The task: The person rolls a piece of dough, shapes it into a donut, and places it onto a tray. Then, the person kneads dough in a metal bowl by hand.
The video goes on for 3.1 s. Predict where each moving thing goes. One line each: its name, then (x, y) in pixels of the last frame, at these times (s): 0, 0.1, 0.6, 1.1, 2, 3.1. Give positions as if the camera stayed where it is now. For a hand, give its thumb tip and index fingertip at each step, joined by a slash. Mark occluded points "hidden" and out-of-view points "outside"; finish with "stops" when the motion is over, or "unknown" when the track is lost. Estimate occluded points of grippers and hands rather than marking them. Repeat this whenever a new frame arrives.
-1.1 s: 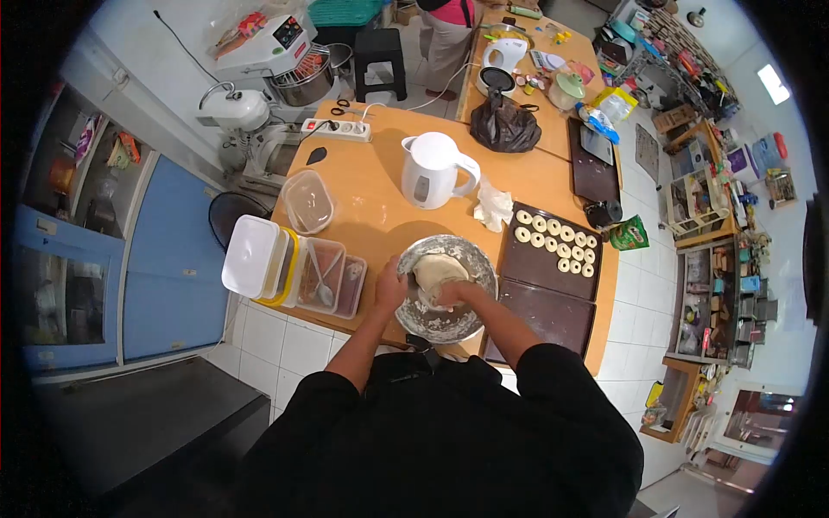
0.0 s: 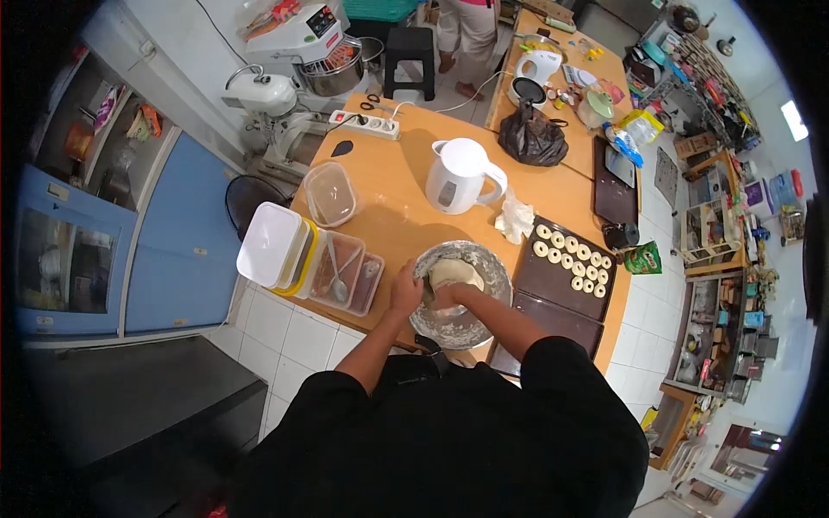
right hand: (428, 305)/(441, 303) (425, 299)/(437, 302) (438, 278)/(430, 275) (440, 280)/(446, 287) (435, 307)/(451, 315) (425, 285)/(439, 287)

